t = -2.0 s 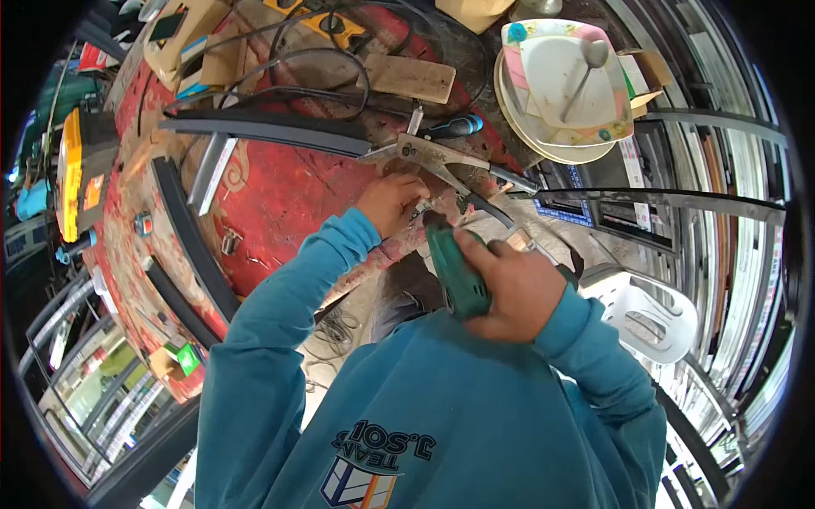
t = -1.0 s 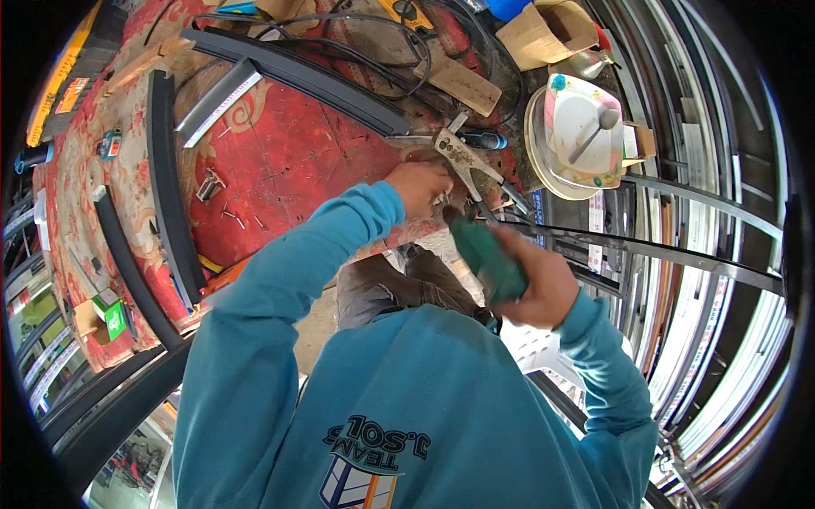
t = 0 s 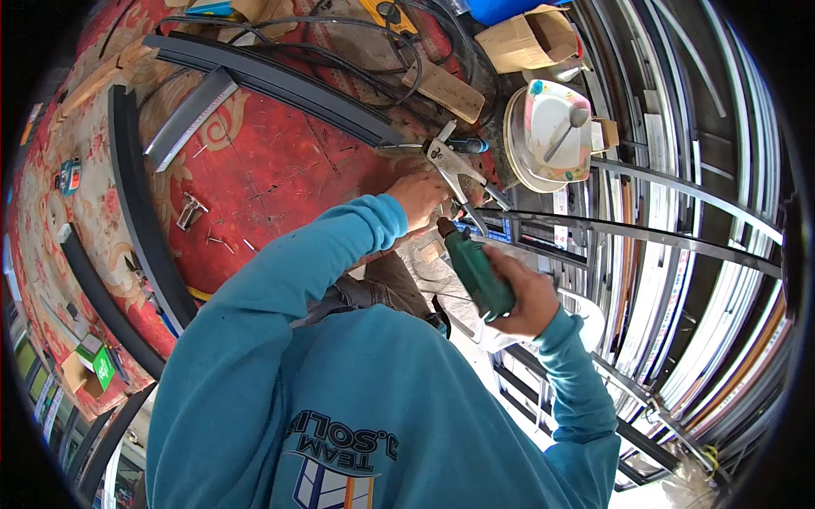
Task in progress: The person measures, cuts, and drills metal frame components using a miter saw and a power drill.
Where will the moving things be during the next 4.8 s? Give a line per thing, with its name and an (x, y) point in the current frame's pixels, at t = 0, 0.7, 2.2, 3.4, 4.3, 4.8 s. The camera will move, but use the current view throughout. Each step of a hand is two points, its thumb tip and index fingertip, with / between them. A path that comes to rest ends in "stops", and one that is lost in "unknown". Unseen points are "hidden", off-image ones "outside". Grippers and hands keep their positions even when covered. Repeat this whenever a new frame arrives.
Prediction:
green power drill: (479, 274) (497, 257) (490, 269) stops
right hand: (492, 297)/(491, 254) (492, 299)/(503, 241) (500, 300)/(477, 279) (489, 309)/(481, 290) (501, 319)/(477, 284) (492, 316)/(475, 287)

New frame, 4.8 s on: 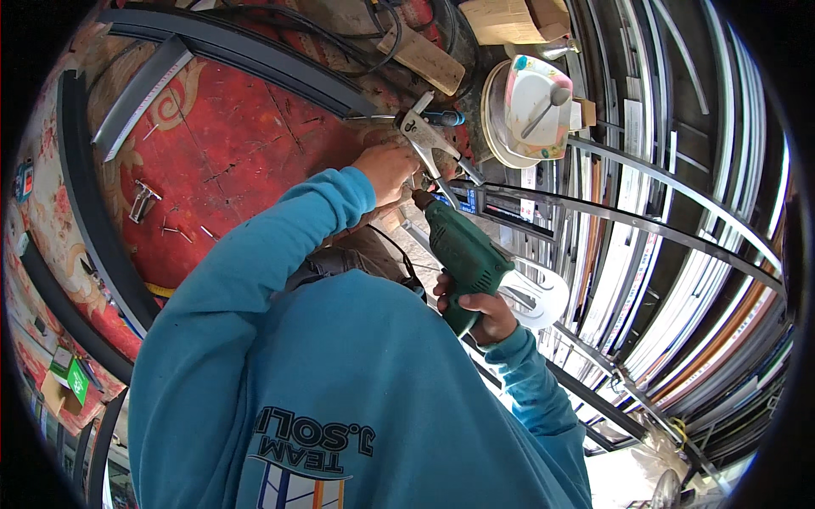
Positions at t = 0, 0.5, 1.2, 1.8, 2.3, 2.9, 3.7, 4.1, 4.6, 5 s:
green power drill: (469, 251) (477, 248) (476, 247) (453, 256) (464, 259) (586, 313) (466, 252) (223, 188) (221, 177) (221, 177)
small aluminum angle bracket: hidden hidden (403, 179) (399, 180) (403, 180) hidden hidden (413, 155) stops
left hand: (396, 184)/(411, 169) (393, 183)/(410, 168) (396, 176)/(405, 172) (394, 174)/(400, 169) (399, 173)/(403, 168) (410, 188)/(425, 159) (420, 205)/(435, 198) (201, 242)/(194, 244) (196, 223)/(191, 224) (276, 212)/(272, 207)
right hand: (468, 300)/(447, 268) (476, 295)/(461, 273) (467, 297)/(460, 283) (457, 303)/(456, 281) (465, 310)/(466, 298) (532, 371)/(557, 301) (477, 318)/(492, 222) (266, 224)/(237, 147) (394, 176)/(398, 154) (455, 186)/(464, 171)

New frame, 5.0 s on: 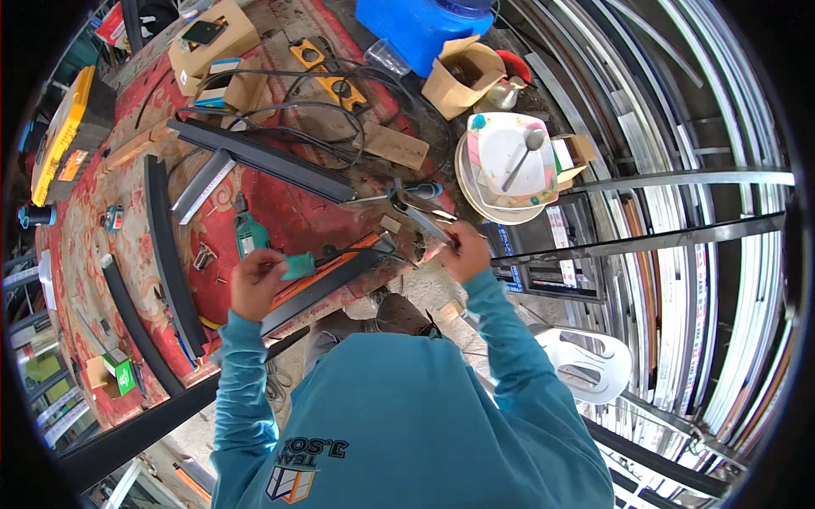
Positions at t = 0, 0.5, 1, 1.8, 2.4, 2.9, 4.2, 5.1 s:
silver hand rivet gun with black handles: (423, 220) (486, 282) (487, 294) (449, 335) (398, 302) (401, 300) (398, 278) (394, 289)
small aluminum angle bracket: (390, 224) (390, 224) (390, 224) (390, 224) (393, 224) (391, 246) (386, 241) (386, 241)
small blind rivet: (275, 263) (478, 255) (489, 268) (432, 293) (389, 262) (396, 260) hidden hidden
left hand: (284, 267)/(281, 263) (470, 241)/(471, 244) (482, 263)/(484, 259) (352, 276)/(353, 260) (384, 225)/(386, 215) (389, 239)/(396, 236) (373, 329)/(375, 309) (377, 311)/(396, 324)
right hand: (447, 250)/(453, 235) (494, 296)/(473, 276) (492, 309)/(476, 289) (426, 345)/(431, 339) (387, 308)/(407, 296) (391, 307)/(408, 299) (386, 287)/(405, 282) (388, 298)/(397, 289)

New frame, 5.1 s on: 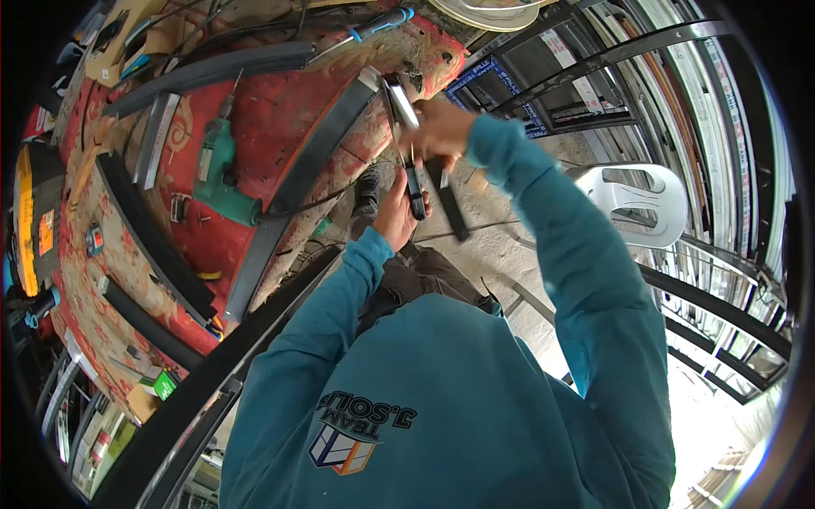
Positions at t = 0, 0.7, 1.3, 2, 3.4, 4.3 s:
green power drill: (216, 163) (216, 163) (216, 163) (216, 163) (437, 124) (393, 179)
silver hand rivet gun with black handles: (409, 134) (418, 120) (535, 262) (508, 181) (231, 101) (231, 101)
left hand: (397, 167)/(426, 177) (451, 199)/(439, 176) (493, 232)/(492, 234) (430, 142)/(421, 108) (379, 48)/(378, 51) (361, 78)/(373, 72)
right hand: (402, 133)/(411, 130) (411, 146)/(424, 119) (543, 284)/(546, 260) (531, 221)/(516, 198) (502, 136)/(490, 46) (464, 146)/(455, 88)

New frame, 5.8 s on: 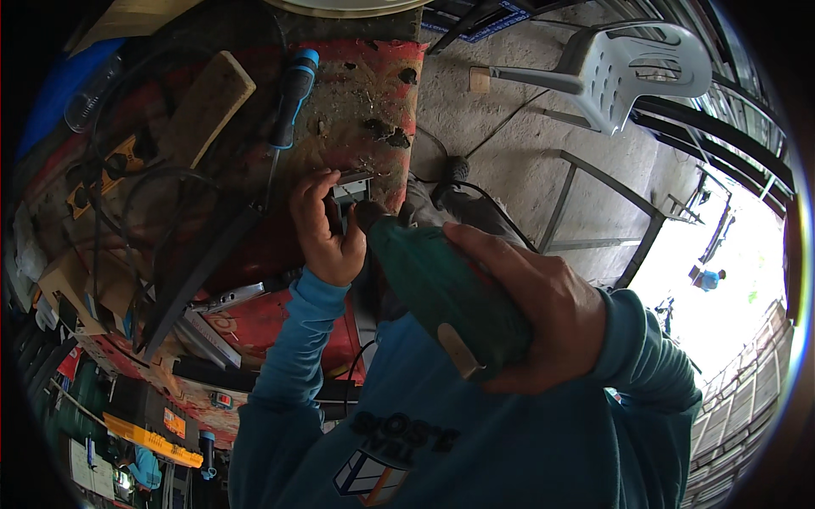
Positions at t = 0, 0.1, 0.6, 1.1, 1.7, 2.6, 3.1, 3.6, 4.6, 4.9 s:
green power drill: (446, 295) (437, 298) (429, 295) (431, 292) (436, 290) (438, 285) (443, 284) (435, 277) (494, 257) (479, 236)
right hand: (480, 352)/(464, 226) (475, 350)/(456, 226) (475, 359)/(438, 226) (484, 348)/(435, 213) (479, 351)/(442, 219) (485, 344)/(445, 213) (487, 338)/(450, 215) (480, 327)/(445, 208) (545, 305)/(490, 195) (530, 273)/(462, 180)

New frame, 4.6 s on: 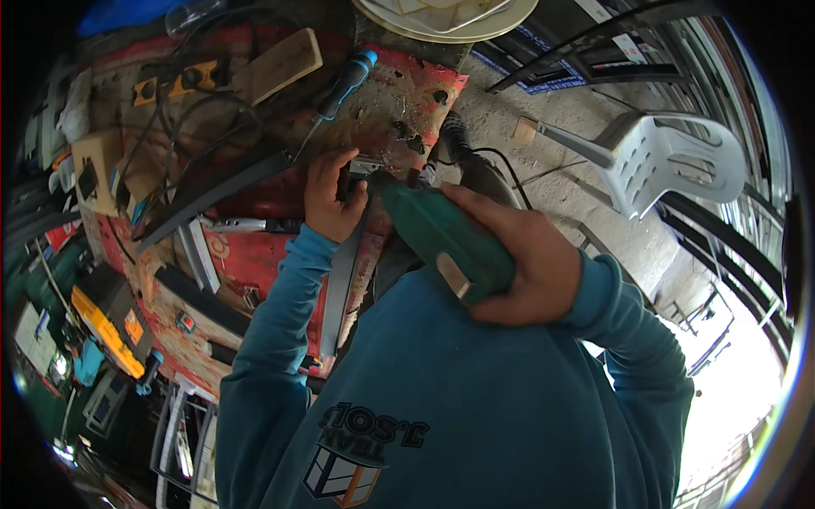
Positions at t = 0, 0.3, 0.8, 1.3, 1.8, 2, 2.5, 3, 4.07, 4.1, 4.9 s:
green power drill: (446, 239) (441, 224) (428, 248) (416, 257) (425, 212) (417, 221) (428, 232) (277, 272) (286, 295) stops
silver hand rivet gun with black handles: (244, 225) (244, 225) (244, 225) (244, 225) (244, 225) (244, 225) (244, 225) (244, 225) (243, 193) (234, 188) (304, 204)
left hand: (360, 182)/(354, 151) (357, 183)/(353, 150) (367, 177)/(356, 151) (369, 176)/(359, 151) (373, 181)/(362, 150) (371, 182)/(362, 149) (370, 178)/(359, 146) (299, 243)/(288, 241) (359, 292)/(354, 292) (360, 288)/(354, 290) (253, 381)/(233, 367)
right hand: (480, 300)/(459, 192) (477, 272)/(443, 177) (469, 294)/(424, 199) (447, 311)/(408, 208) (433, 277)/(434, 174) (438, 289)/(421, 180) (458, 309)/(426, 185) (345, 362)/(250, 230) (272, 208)/(258, 194) (267, 200)/(254, 188) (355, 195)/(293, 184)

